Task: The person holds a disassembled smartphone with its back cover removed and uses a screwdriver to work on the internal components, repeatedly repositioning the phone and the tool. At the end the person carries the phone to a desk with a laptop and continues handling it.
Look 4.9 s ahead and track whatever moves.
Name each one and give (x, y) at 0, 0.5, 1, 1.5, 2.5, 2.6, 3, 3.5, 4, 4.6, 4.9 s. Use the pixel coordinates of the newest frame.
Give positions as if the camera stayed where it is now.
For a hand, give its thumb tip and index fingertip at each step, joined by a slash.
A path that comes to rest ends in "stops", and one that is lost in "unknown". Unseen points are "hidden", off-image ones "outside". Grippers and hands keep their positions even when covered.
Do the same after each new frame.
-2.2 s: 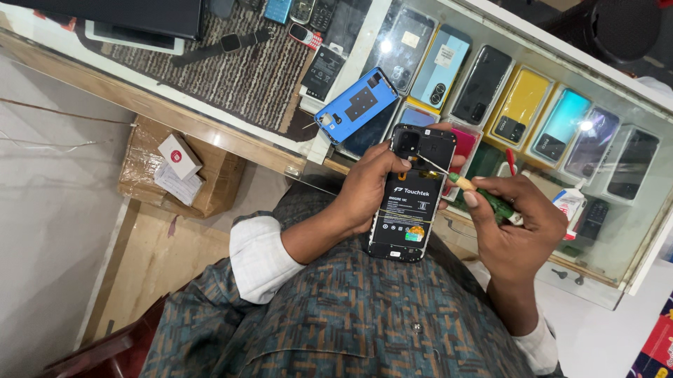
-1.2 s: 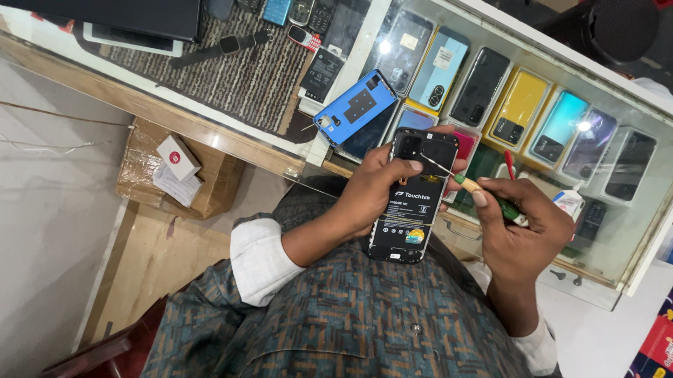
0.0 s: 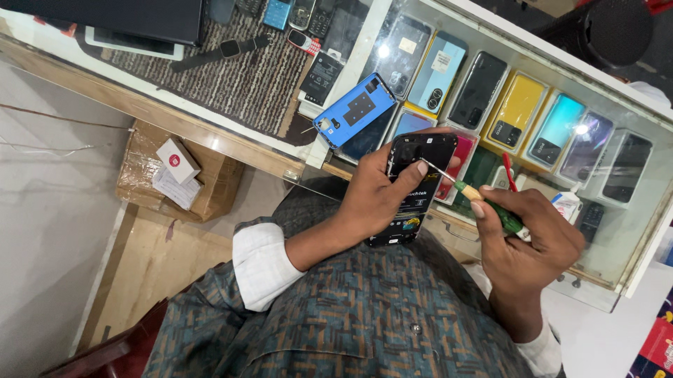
disassembled black smartphone: (413, 191) (418, 185) (402, 174) (395, 178) (393, 178) (394, 179) (393, 178) (394, 173) (380, 176) (355, 171) (366, 178)
green-handled screwdriver: (476, 197) (482, 202) (455, 181) (449, 168) (444, 164) (430, 157) (441, 161) (449, 155) (479, 173) (437, 157) (433, 155)
left hand: (429, 163)/(445, 133) (431, 167)/(445, 129) (414, 156)/(425, 120) (400, 156)/(418, 124) (396, 154)/(415, 131) (397, 154)/(415, 134) (396, 153)/(413, 139) (394, 146)/(417, 125) (375, 141)/(404, 123) (343, 133)/(375, 115) (344, 128)/(389, 123)
right hand: (475, 195)/(491, 193) (476, 199)/(496, 196) (450, 199)/(468, 184) (436, 183)/(459, 170) (435, 172)/(451, 163) (433, 171)/(450, 162) (430, 171)/(441, 159) (467, 160)/(465, 135) (465, 167)/(472, 160) (422, 152)/(427, 145) (418, 152)/(423, 147)

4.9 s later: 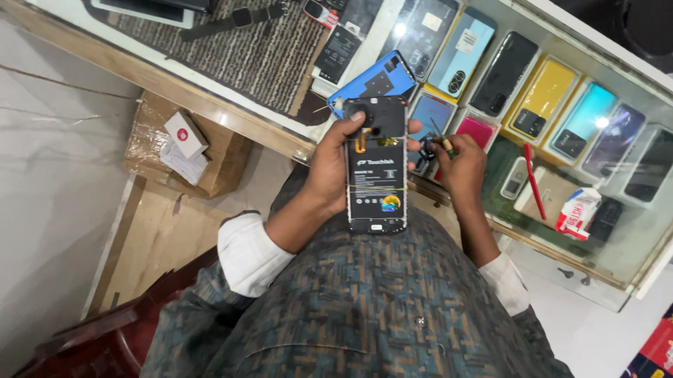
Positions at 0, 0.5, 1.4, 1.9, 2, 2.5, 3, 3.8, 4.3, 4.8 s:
disassembled black smartphone: (376, 165) (388, 170) (406, 184) (407, 184) (409, 183) (410, 185) (409, 185) (411, 186) (414, 189) (416, 190)
green-handled screwdriver: (447, 144) (460, 141) (520, 159) (497, 169) (490, 171) (484, 161) (487, 155) (444, 167) (460, 163) (472, 160)
left hand: (357, 111)/(404, 109) (376, 118)/(419, 115) (413, 156)/(432, 102) (416, 156)/(427, 96) (418, 158)/(427, 98) (414, 163)/(430, 101) (412, 160)/(430, 103) (404, 135)/(438, 112) (407, 134)/(441, 118) (408, 132)/(443, 122)
right hand: (431, 140)/(437, 135) (445, 133)/(448, 134) (485, 156)/(489, 159) (467, 159)/(474, 166) (459, 161)/(470, 162) (453, 153)/(457, 155) (456, 151)/(459, 155) (432, 161)/(438, 154) (431, 163)/(441, 150) (443, 160)/(447, 151)

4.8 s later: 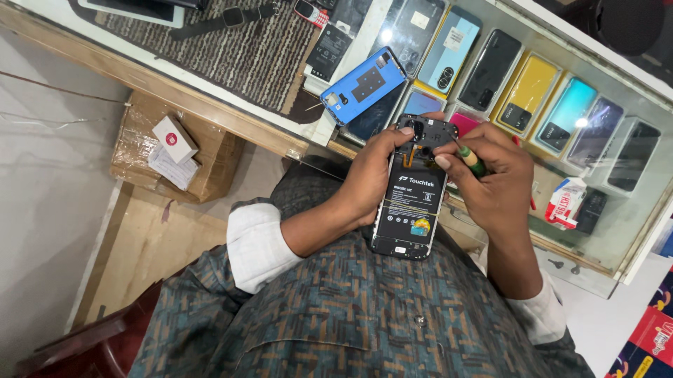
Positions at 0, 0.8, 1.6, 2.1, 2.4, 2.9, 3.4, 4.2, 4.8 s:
disassembled black smartphone: (413, 188) (418, 183) (427, 185) (440, 181) (449, 181) (454, 179) (452, 177) (446, 160) (448, 150)
green-handled screwdriver: (469, 158) (450, 156) (453, 158) (521, 168) (539, 186) (523, 189) (530, 170) (518, 195) (512, 193)
left hand: (405, 130)/(439, 120) (416, 117)/(455, 112) (422, 105)/(467, 117) (448, 145)/(475, 110) (456, 159)/(482, 112) (463, 157)/(492, 105) (463, 160)/(493, 108) (467, 146)/(480, 83) (464, 147)/(480, 84)
right hand: (440, 158)/(443, 149) (446, 166)/(459, 148) (457, 172)/(470, 152) (495, 157)/(506, 149) (486, 165)/(497, 155) (482, 163)/(490, 148) (481, 158)/(491, 150) (518, 201)/(534, 192) (507, 196)/(524, 183)

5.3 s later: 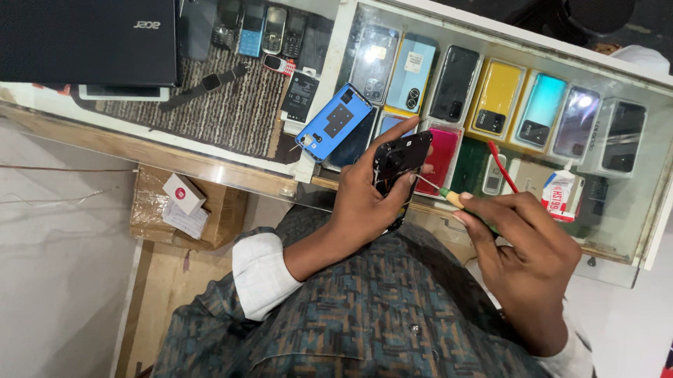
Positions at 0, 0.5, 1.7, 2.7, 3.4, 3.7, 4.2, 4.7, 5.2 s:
disassembled black smartphone: (400, 180) (395, 175) (395, 177) (384, 181) (333, 183) stops
green-handled screwdriver: (459, 201) (456, 194) (455, 193) (433, 173) (424, 160) (412, 154) (448, 138) (472, 150) (404, 161)
left hand: (411, 173)/(411, 118) (407, 170)/(406, 115) (407, 170)/(404, 114) (393, 162)/(392, 119) (304, 143)/(333, 117) (294, 136)/(342, 120) (295, 133)/(346, 120) (298, 130)/(349, 119) (290, 133)/(343, 121)
right hand: (460, 215)/(469, 196) (444, 204)/(463, 191) (442, 201)/(460, 189) (432, 184)/(443, 172) (409, 157)/(412, 147) (401, 153)/(404, 147) (432, 127)/(439, 126) (447, 135)/(452, 132) (405, 167)/(395, 151)

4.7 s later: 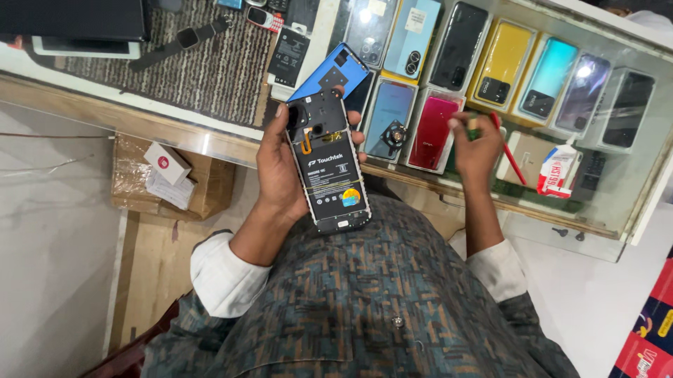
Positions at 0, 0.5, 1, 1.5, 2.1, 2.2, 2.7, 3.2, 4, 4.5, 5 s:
green-handled screwdriver: (472, 126) (398, 137) (401, 131) (464, 124) (456, 149) (425, 152) (400, 162) (464, 146) (420, 164) (423, 156) (417, 156)
left hand: (280, 104)/(339, 91) (271, 107)/(332, 93) (279, 107)/(340, 95) (295, 101)/(354, 93) (294, 98)/(355, 91) (293, 97)/(354, 90) (290, 100)/(348, 92) (293, 100)/(353, 94) stops
right hand: (446, 109)/(452, 106) (399, 143)/(389, 125) (397, 133)/(393, 118) (446, 109)/(451, 107) (431, 130)/(436, 126) (409, 141)/(411, 130) (397, 144)/(398, 134) (451, 131)/(465, 125) (412, 155)/(420, 150) (420, 144)/(419, 141) (413, 150)/(411, 139)

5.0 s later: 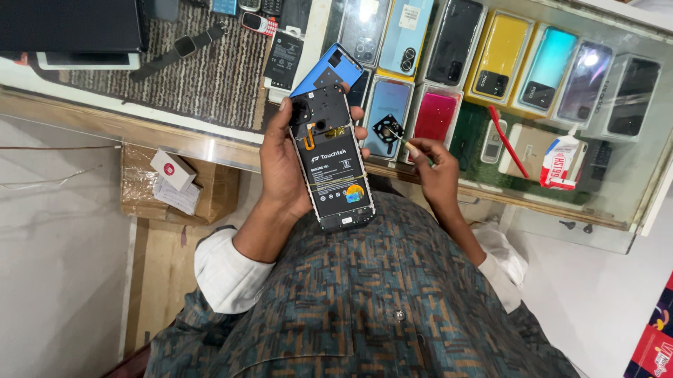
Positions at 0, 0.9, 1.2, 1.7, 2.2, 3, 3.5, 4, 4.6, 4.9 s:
disassembled black smartphone: (331, 159) (327, 160) (328, 154) (340, 156) (340, 162) (367, 162) (388, 176) (388, 173) (381, 166) (376, 167)
green-handled screwdriver: (413, 149) (406, 174) (417, 167) (471, 156) (479, 161) (489, 167) (461, 159) (460, 165) (472, 163) (482, 163)
small black square part with round metal centre: (388, 129) (380, 146) (383, 142) (383, 142) (383, 142) hidden hidden hidden hidden hidden
left hand: (282, 97)/(342, 88) (277, 98)/(338, 88) (275, 93)/(338, 83) (298, 94)/(355, 87) (316, 108)/(354, 89) (363, 109)/(367, 86) (389, 118)/(409, 123) (399, 125)/(408, 128) (402, 131)/(409, 130) (383, 132)/(384, 80)
right hand: (409, 143)/(406, 133) (392, 151)/(379, 128) (408, 152)/(402, 123) (468, 150)/(472, 145) (476, 150)/(482, 147) (500, 173)/(499, 160) (471, 166)/(475, 152) (460, 168)/(466, 156) (469, 163)/(483, 149) (477, 164)/(496, 153)

